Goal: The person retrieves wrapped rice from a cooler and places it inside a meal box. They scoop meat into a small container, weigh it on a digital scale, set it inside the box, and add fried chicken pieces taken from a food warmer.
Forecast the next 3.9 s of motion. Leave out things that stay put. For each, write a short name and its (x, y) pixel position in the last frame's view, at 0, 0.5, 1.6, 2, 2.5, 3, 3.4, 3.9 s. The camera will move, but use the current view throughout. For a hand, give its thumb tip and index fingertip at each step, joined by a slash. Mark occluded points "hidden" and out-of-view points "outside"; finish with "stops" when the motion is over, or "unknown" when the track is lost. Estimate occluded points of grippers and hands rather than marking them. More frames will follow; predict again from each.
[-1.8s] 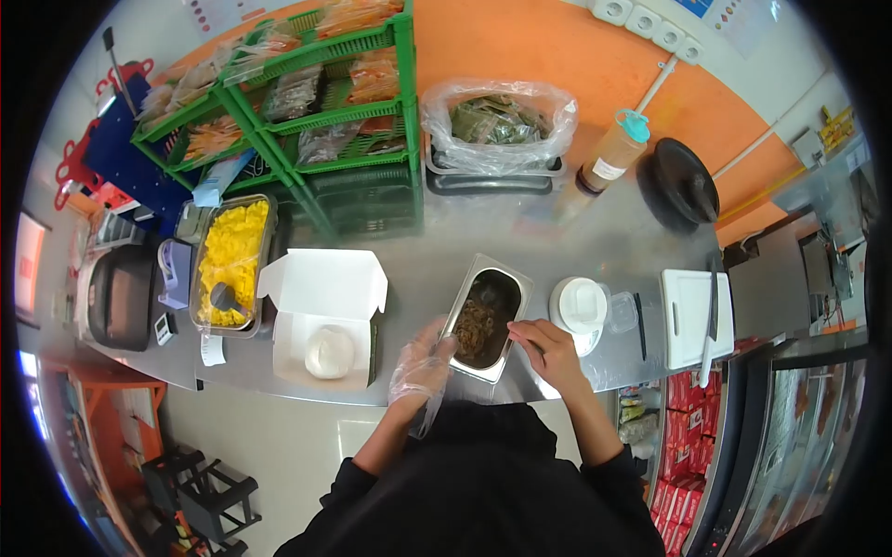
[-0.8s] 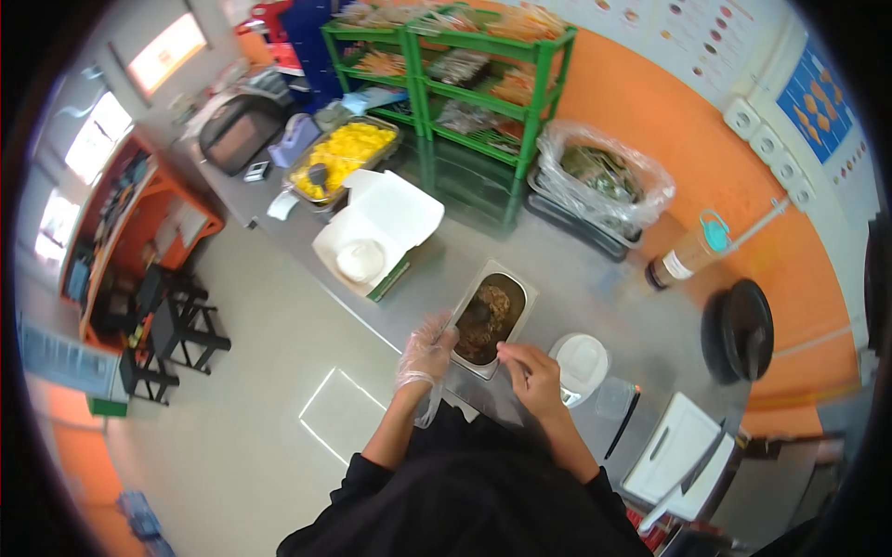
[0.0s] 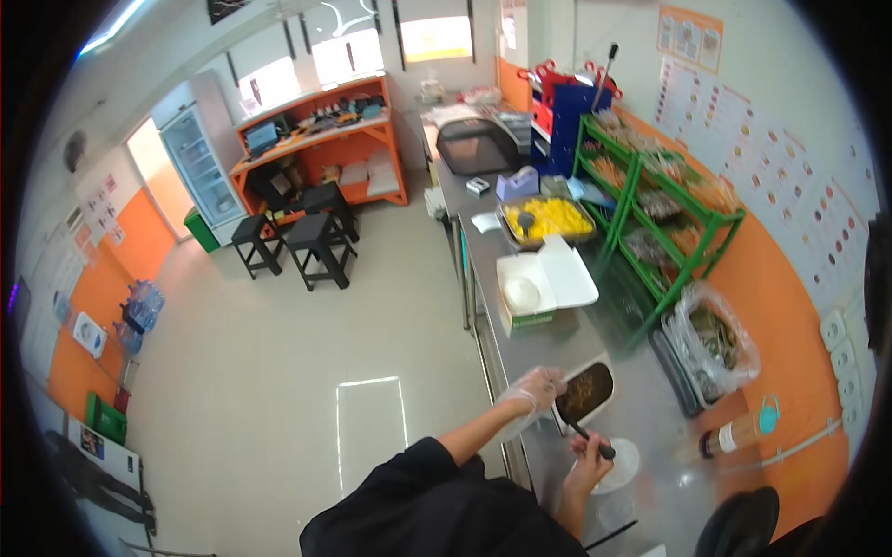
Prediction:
steel pan of shredded meat: (584, 393) (580, 398) (624, 416) (628, 417) (628, 411) (611, 402) stops
black serving spoon: (584, 434) (604, 437) (640, 468) (638, 467) (653, 477) (642, 496) (631, 487) (641, 503)
left hand: (563, 387)/(562, 375) (549, 384)/(547, 377) (608, 398)/(611, 396) (614, 397)/(617, 398) (617, 390)/(617, 391) (597, 384)/(599, 387) (590, 382)/(592, 385) (589, 386)/(590, 383)
right hand: (597, 435)/(588, 432) (628, 455)/(620, 451) (652, 500)/(648, 492) (649, 497)/(645, 490) (661, 512)/(658, 503) (649, 521)/(646, 514) (616, 505)/(625, 499) (645, 532)/(643, 526)

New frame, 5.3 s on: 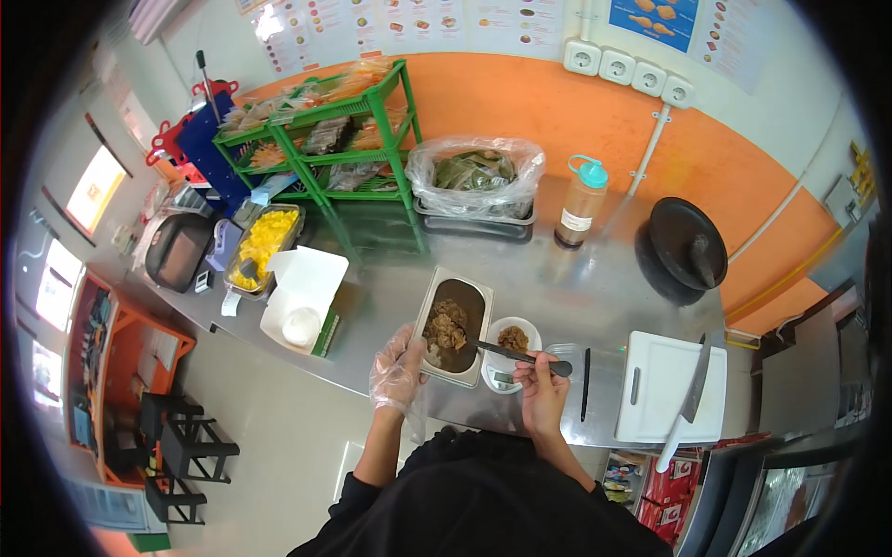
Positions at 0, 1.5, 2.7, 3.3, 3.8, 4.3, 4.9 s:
steel pan of shredded meat: (456, 326) (435, 337) (436, 337) (435, 337) (438, 338) (439, 340) (421, 322)
black serving spoon: (503, 351) (550, 364) (569, 359) (568, 362) (548, 371) (526, 355) (408, 356)
left hand: (419, 338)/(415, 328) (407, 346)/(405, 338) (407, 347)/(407, 339) (407, 347)/(408, 339) (409, 347)/(408, 341) (407, 356)/(408, 344) (380, 335)/(384, 328)
right hand: (543, 355)/(530, 352) (561, 381)/(559, 374) (589, 381)/(587, 373) (582, 386)/(580, 376) (555, 393)/(551, 387) (544, 377)/(543, 364) (560, 378)/(561, 337)

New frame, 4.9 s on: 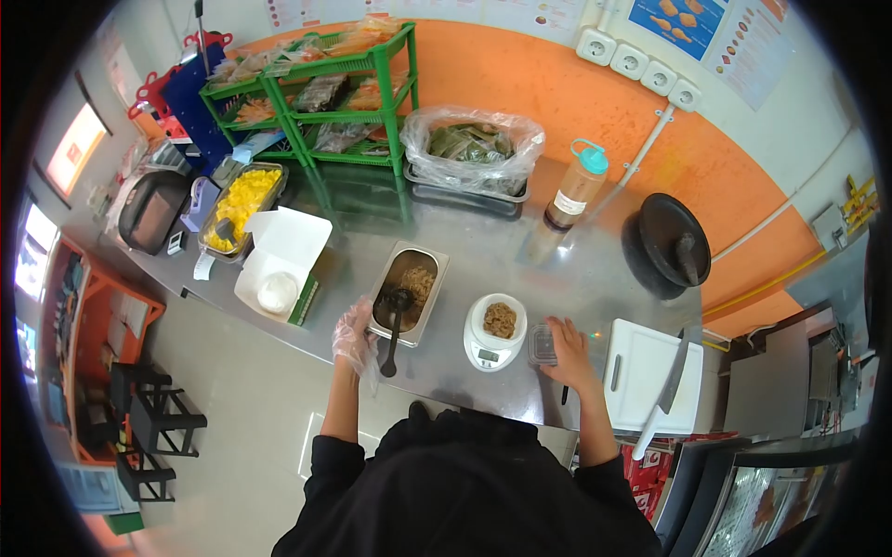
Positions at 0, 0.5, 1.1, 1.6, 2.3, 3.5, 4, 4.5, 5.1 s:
small clear plastic container: (499, 320) (499, 320) (501, 320) (499, 322) (499, 322) (494, 323) (352, 388) (251, 386) (247, 298)
clear plastic lid: (544, 345) (541, 342) (545, 343) (547, 343) (507, 324) (496, 317) (348, 386) (248, 383) (246, 295)
left hand: (365, 305)/(368, 298) (344, 348)/(356, 344) (375, 360)/(386, 363) (435, 367)/(440, 367) (427, 368)/(434, 367) (483, 313)/(476, 314) (324, 371)/(334, 360) (228, 368)/(240, 366) (237, 280)/(250, 286)
right hand: (547, 359)/(550, 318) (521, 363)/(543, 298) (498, 339)/(519, 278) (544, 370)/(547, 310) (500, 346)/(514, 311) (496, 342)/(501, 300) (349, 408)/(355, 351) (247, 372)/(251, 360) (235, 310)/(246, 266)

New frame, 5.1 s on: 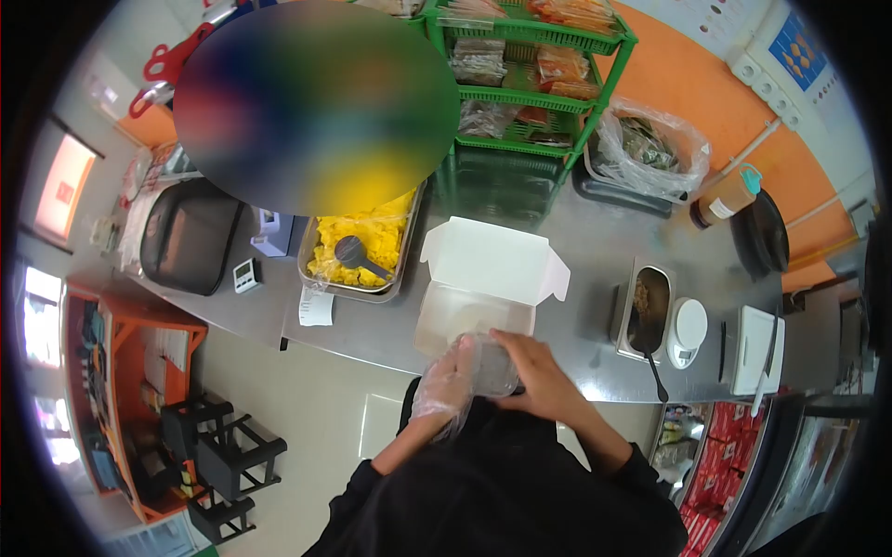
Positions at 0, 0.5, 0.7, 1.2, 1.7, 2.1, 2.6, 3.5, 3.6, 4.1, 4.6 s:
small clear plastic container: (495, 369) (507, 343) (501, 343) (488, 348) (485, 342) (489, 346) stops
clear plastic lid: (495, 366) (507, 340) (502, 340) (489, 346) (485, 340) (490, 345) stops
wrapped rice ball: (464, 331) (466, 335) (460, 334) (454, 328) (440, 311) (452, 326) (452, 328) (453, 332) (453, 332) (454, 331) (446, 328)
left hand: (462, 345)/(459, 340) (468, 360)/(486, 329) (459, 355)/(478, 326) (453, 348)/(470, 312) (393, 312)/(404, 281) (443, 336)/(441, 304) (446, 347)/(449, 305) (463, 356)/(480, 316) (462, 357)/(477, 316) (460, 355)/(479, 318) (400, 323)/(395, 314)
right hand: (492, 394)/(498, 331) (502, 373)/(518, 316) (497, 375)/(514, 319) (485, 358)/(502, 326) (513, 350)/(515, 320) (514, 351)/(511, 324) (518, 358)/(512, 327) (482, 375)/(502, 324) (484, 372)/(502, 323) (493, 372)/(498, 325) (511, 363)/(521, 356)

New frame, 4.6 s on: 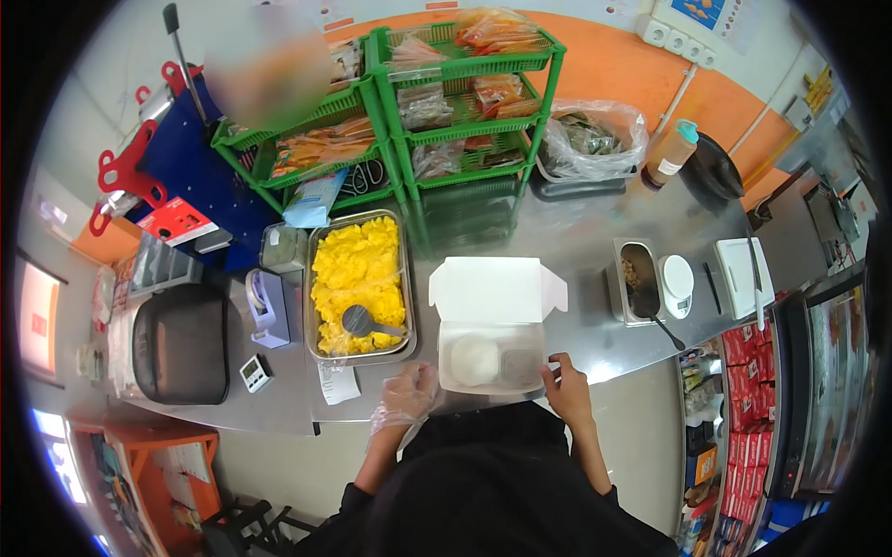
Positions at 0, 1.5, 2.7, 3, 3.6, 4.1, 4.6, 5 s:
small clear plastic container: (519, 366) (694, 275) stops
clear plastic lid: (519, 365) (694, 274) stops
white cardboard meal box: (492, 324) (682, 245) stops
wrapped rice ball: (474, 361) (674, 274) stops
left hand: (432, 371)/(422, 364) (657, 266)/(649, 268) (658, 317)/(651, 307) (658, 317)/(651, 307) (688, 328)/(682, 325) (686, 317)/(674, 314) (677, 322)/(658, 306) (674, 322)/(653, 311)
right hand: (541, 369)/(547, 360) (709, 273)/(705, 268) (685, 309)/(686, 292) (687, 307)/(689, 292) (713, 324)/(709, 321) (706, 326)/(699, 309) (685, 309)/(689, 293) (685, 309)/(690, 296)

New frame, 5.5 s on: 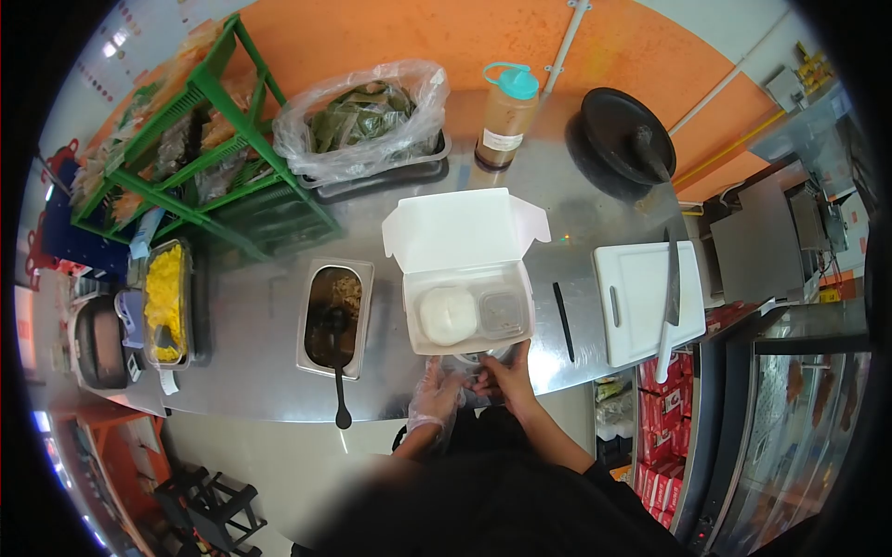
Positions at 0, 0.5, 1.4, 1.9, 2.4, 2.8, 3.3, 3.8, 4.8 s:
sliding glass warmer door: hidden hidden (787, 505) (769, 530) (786, 514) (810, 471) stops
left hand: (457, 374)/(440, 351) (460, 376)/(440, 348) (558, 390)/(535, 379) (787, 413)/(788, 400) (768, 502)/(774, 502) (756, 533)/(761, 534) (786, 506)/(799, 502) (782, 518)/(794, 510) unknown
right hand: (482, 356)/(505, 338) (483, 360)/(506, 337) (731, 499)/(734, 503) outside (758, 543)/(763, 543) unknown

